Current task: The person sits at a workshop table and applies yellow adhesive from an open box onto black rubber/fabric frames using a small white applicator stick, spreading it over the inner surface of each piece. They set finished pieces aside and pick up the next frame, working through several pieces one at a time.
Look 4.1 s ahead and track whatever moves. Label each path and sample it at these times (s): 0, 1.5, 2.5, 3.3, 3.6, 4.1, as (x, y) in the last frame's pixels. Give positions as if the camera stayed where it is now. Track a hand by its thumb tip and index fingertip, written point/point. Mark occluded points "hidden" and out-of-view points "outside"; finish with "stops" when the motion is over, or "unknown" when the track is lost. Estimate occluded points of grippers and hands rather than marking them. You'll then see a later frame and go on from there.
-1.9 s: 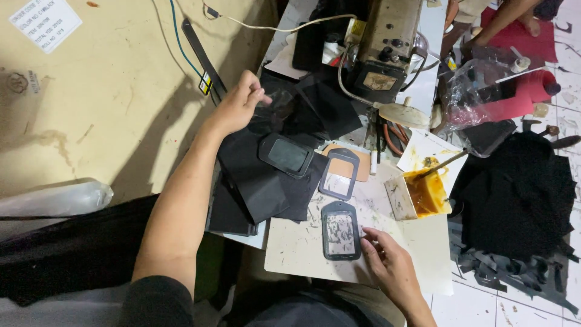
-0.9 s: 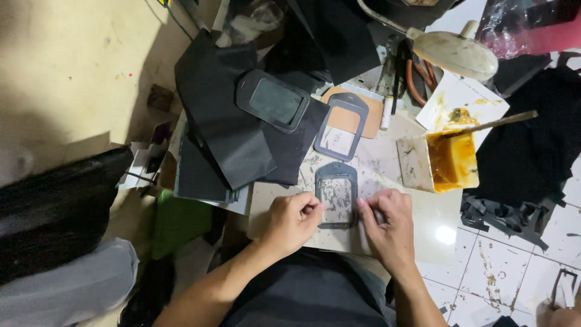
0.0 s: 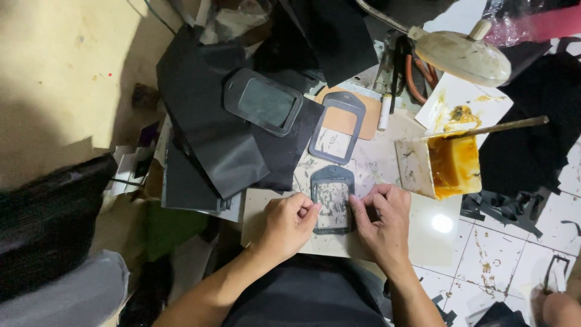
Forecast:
left hand: (317, 206)/(311, 216) (315, 206)/(310, 215) (316, 204)/(309, 215) (317, 205)/(308, 216) (303, 218)/(300, 217) (306, 226)/(311, 199)
right hand: (352, 196)/(362, 212) (352, 195)/(363, 210) (351, 194)/(364, 210) (357, 197)/(363, 204) (367, 232)/(366, 223) (348, 248)/(355, 234)

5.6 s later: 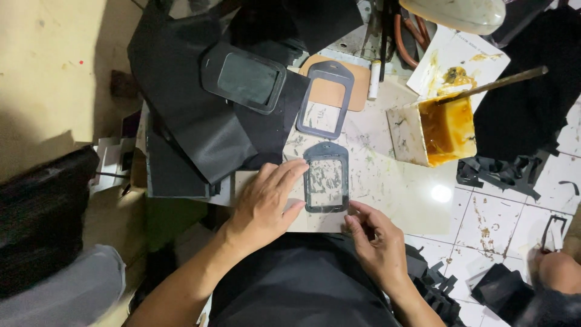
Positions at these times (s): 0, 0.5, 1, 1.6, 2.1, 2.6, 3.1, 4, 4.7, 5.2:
clear plastic sheet: (326, 185) (326, 190) (330, 209) (372, 255) (332, 234) (333, 194) (333, 189) stops
left hand: (302, 205)/(307, 165) (302, 205)/(307, 166) (301, 205)/(307, 162) (310, 215)/(308, 210) (316, 213)/(315, 222) (318, 198)/(303, 211) (317, 196)/(301, 208) stops
right hand: (347, 222)/(350, 202) (352, 221)/(352, 202) (359, 222)/(355, 203) (415, 243)/(416, 215) (357, 226)/(352, 217) (352, 209)/(351, 215) (351, 206)/(351, 214) stops

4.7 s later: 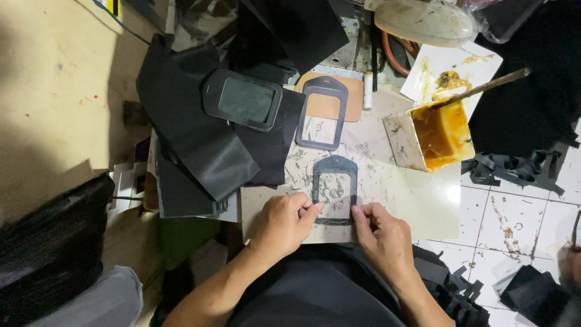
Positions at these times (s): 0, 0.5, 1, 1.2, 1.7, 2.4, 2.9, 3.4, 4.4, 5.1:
left hand: (321, 206)/(304, 218) (321, 207)/(305, 219) (322, 208)/(305, 220) (322, 208)/(304, 220) (322, 208)/(305, 221) (304, 227)/(302, 220) (324, 242)/(321, 222) (330, 242)/(331, 218) (323, 199)/(331, 177) (325, 194)/(333, 173)
right hand: (354, 212)/(359, 220) (354, 212)/(358, 221) (354, 212)/(359, 223) (353, 212)/(359, 221) (352, 213)/(361, 223) (364, 233)/(365, 214) (356, 238)/(356, 218) (336, 241)/(337, 218) (336, 198)/(336, 177) (348, 191)/(348, 176)

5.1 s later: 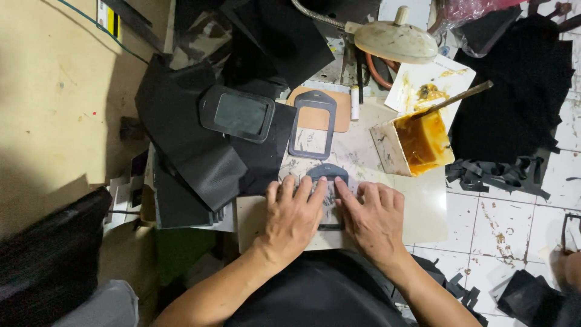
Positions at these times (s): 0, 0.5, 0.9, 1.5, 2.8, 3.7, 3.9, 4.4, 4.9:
left hand: (317, 201)/(324, 181) (323, 201)/(330, 181) (323, 201)/(332, 184) (325, 201)/(330, 184) (321, 210)/(337, 194) (305, 194)/(309, 189) (308, 203)/(311, 189) (309, 220)/(314, 192) (308, 236)/(313, 225)
right hand: (339, 198)/(339, 184) (340, 199)/(339, 185) (349, 198)/(350, 180) (363, 197)/(364, 181) (349, 208)/(344, 186) (346, 192)/(345, 180) (341, 197)/(344, 178) (334, 220)/(342, 178) (329, 221)/(347, 183)

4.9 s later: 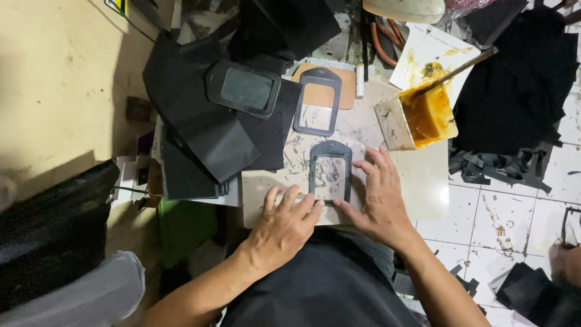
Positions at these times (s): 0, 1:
left hand: (314, 217)/(319, 206) (323, 167)/(316, 148)
right hand: (335, 203)/(354, 165) (357, 178)/(360, 190)

